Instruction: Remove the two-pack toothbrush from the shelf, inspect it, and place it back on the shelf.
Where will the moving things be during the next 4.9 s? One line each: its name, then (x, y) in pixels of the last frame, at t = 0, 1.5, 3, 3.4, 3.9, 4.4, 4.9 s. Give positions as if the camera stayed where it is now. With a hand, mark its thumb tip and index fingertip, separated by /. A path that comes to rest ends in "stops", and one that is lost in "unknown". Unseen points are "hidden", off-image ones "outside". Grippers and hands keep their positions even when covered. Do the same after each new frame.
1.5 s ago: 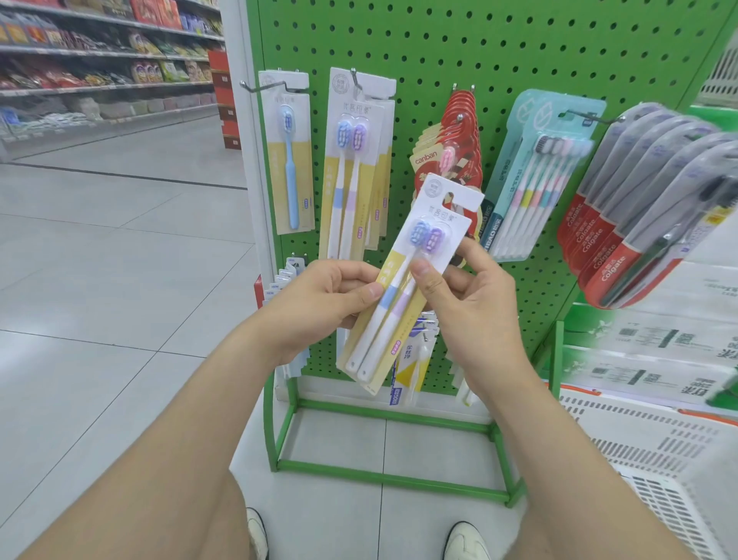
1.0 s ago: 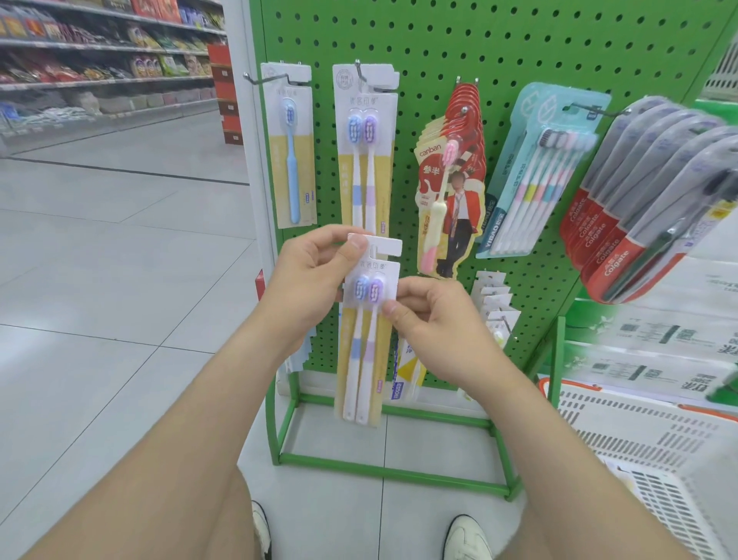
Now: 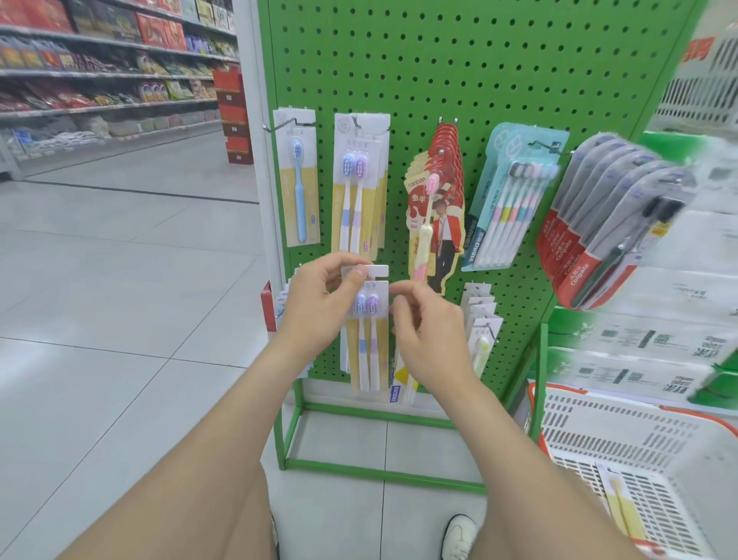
blue and pink toothbrush two-pack: (368, 329) (327, 183) hidden hidden hidden hidden hidden
orange and gray toothbrush two-pack: hidden hidden hidden hidden (305, 229) (355, 311) (381, 305)
left hand: (361, 271)/(371, 267) (343, 105)/(345, 109) (340, 108)/(342, 119) (306, 108)/(313, 126) (281, 142)/(296, 137) (331, 231)/(331, 231) (375, 267)/(376, 295)
right hand: (402, 298)/(388, 293) (392, 131)/(356, 120) (387, 100)/(381, 109) (408, 99)/(386, 93) (362, 199)/(347, 203) (378, 275)/(369, 287) (414, 268)/(405, 269)

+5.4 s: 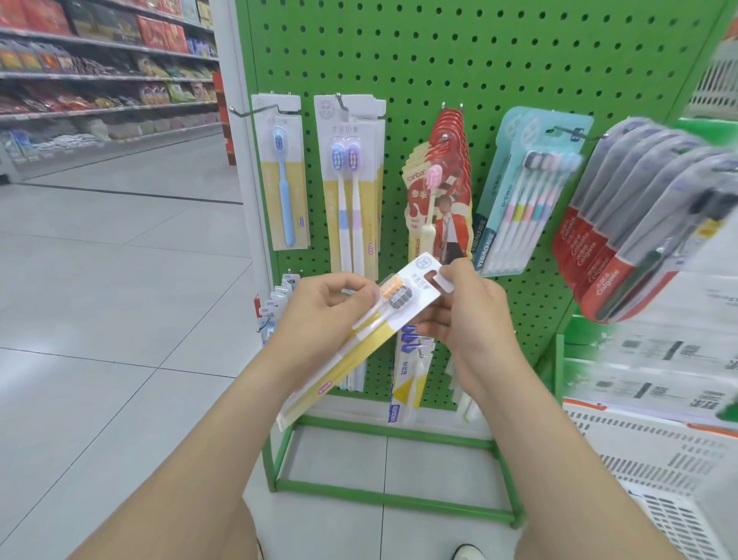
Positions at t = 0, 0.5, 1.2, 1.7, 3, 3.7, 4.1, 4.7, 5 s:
orange and gray toothbrush two-pack: (367, 333) (355, 337) (387, 329) (372, 326) (368, 329) (397, 296) (427, 259) (424, 258) (428, 275)
left hand: (372, 290)/(382, 299) (366, 306)/(379, 315) (396, 326)/(409, 308) (379, 300)/(380, 293) (375, 309)/(379, 272) (378, 302)/(383, 286) (379, 327)/(376, 307) (364, 337)/(374, 303) (369, 340)/(376, 307)
right hand: (443, 274)/(417, 286) (418, 253)/(399, 277) (389, 271)/(425, 260) (402, 283)/(409, 268) (381, 302)/(399, 267) (391, 288)/(422, 247) (425, 256)/(460, 235) (408, 267)/(436, 243) (395, 279)/(417, 247)

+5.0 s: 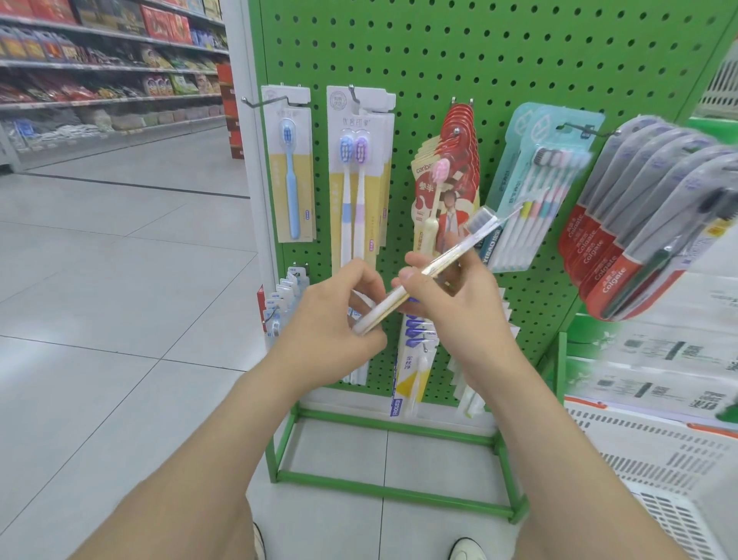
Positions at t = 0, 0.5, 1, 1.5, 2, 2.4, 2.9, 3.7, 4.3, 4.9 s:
orange and gray toothbrush two-pack: (436, 269) (409, 255) (388, 274) (388, 277) (383, 320) (363, 344) (353, 335) (276, 174) (307, 164) (313, 164)
left hand: (376, 333)/(384, 300) (375, 299)/(370, 290) (370, 285)/(384, 280) (366, 282)/(382, 278) (373, 276)/(383, 307) (347, 256)/(364, 255) (332, 265)/(346, 265) (274, 47)/(295, 46) (322, 79)/(333, 79) (319, 82)/(335, 89)
right hand: (404, 273)/(425, 242) (409, 286)/(404, 273) (401, 298)/(390, 281) (396, 297)/(389, 280) (398, 287)/(394, 270) (373, 334)/(364, 309) (377, 316)/(363, 323) (388, 95)/(378, 46) (378, 84)/(360, 86) (365, 98)/(355, 94)

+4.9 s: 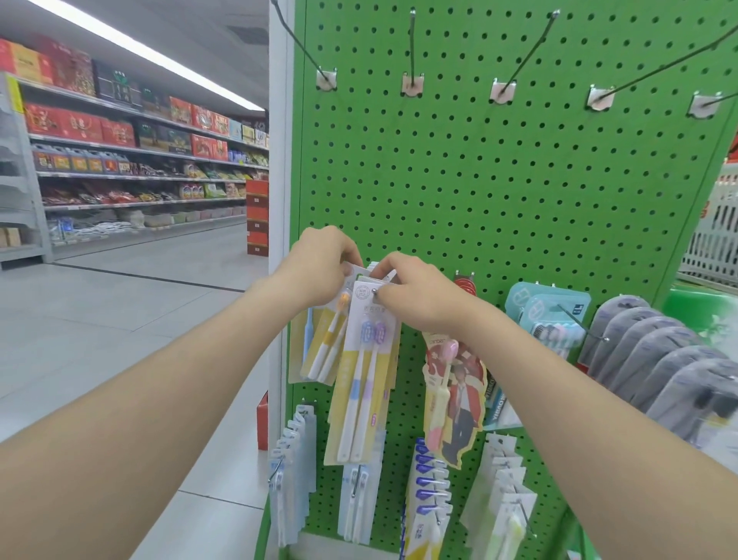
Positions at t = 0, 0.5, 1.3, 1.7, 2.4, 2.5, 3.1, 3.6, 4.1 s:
orange and gray toothbrush two-pack: hidden hidden hidden hidden (322, 339) (320, 349) (371, 473) (412, 480) (396, 520)
left hand: (344, 264)/(357, 268) (346, 262)/(361, 266) (360, 254)/(375, 259) (375, 269)/(374, 270) (321, 252)/(327, 262) (311, 254)/(319, 252) (336, 378)/(346, 379) (399, 423)/(415, 455) (399, 449)/(402, 493)
right hand: (384, 289)/(375, 281) (371, 314)/(385, 271) (431, 279)/(414, 268) (419, 281)/(405, 263) (420, 276)/(401, 277) (405, 302)/(387, 302) (383, 463)/(389, 483) (427, 482)/(419, 457) (425, 492)/(420, 473)

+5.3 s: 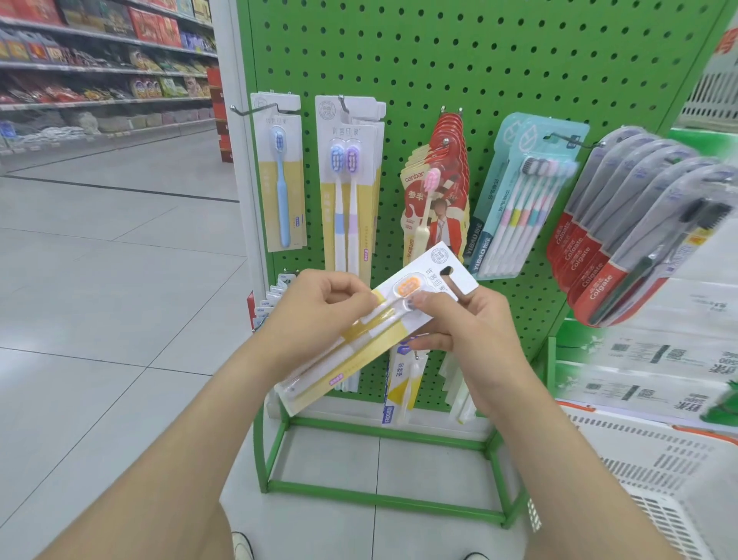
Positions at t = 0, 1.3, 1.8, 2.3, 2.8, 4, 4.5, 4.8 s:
orange and gray toothbrush two-pack: (376, 328) (418, 282) (433, 268) (440, 265) (433, 282) (345, 291) (299, 355) (324, 368)
left hand: (370, 300)/(375, 313) (395, 361)/(405, 326) (385, 312)/(396, 294) (393, 361)/(384, 301) (361, 369)/(397, 331) (343, 238)/(321, 273) (303, 270)/(303, 297) (321, 285)/(329, 310)
right hand: (415, 302)/(409, 297) (422, 289)/(424, 273) (440, 281)/(430, 268) (446, 273)/(452, 264) (397, 298)/(441, 260) (374, 258)/(370, 306) (335, 299)/(342, 339) (358, 300)/(359, 327)

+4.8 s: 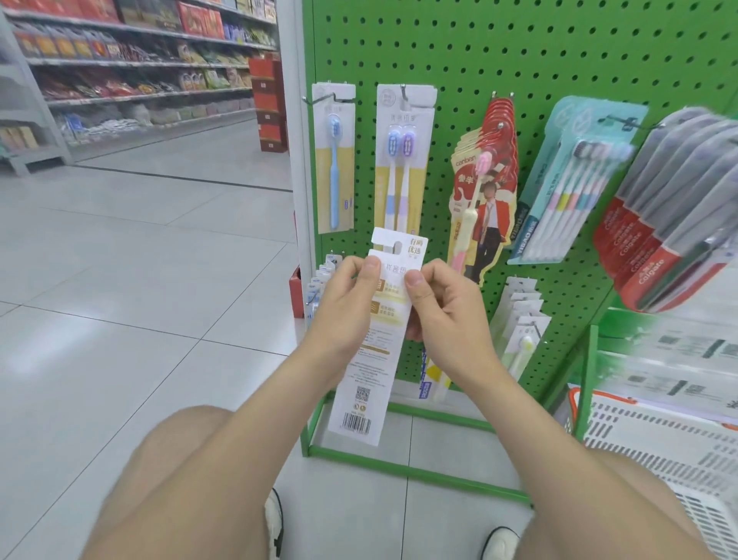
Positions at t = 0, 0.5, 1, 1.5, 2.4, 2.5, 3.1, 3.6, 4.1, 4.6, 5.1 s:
orange and gray toothbrush two-pack: (378, 335) (366, 344) (411, 349) (413, 337) (436, 306) (442, 310) (412, 320) (357, 235) (337, 139) (356, 143) hidden
left hand: (377, 260)/(383, 283) (407, 270)/(407, 290) (396, 276)/(422, 289) (402, 279)/(420, 276) (421, 287)/(428, 280) (418, 288)/(425, 283) (368, 254)/(377, 254) (353, 141)/(368, 148) (332, 47)/(346, 48) (376, 67)/(391, 64) (394, 80)/(417, 90)
right hand: (411, 274)/(410, 299) (413, 270)/(411, 258) (441, 269)/(435, 255) (448, 261)/(447, 247) (441, 278)/(458, 250) (440, 284)/(457, 254) (406, 306)/(400, 275) (426, 210)/(406, 195) (466, 81)/(437, 69) (450, 89)/(411, 89) (477, 72)/(456, 70)

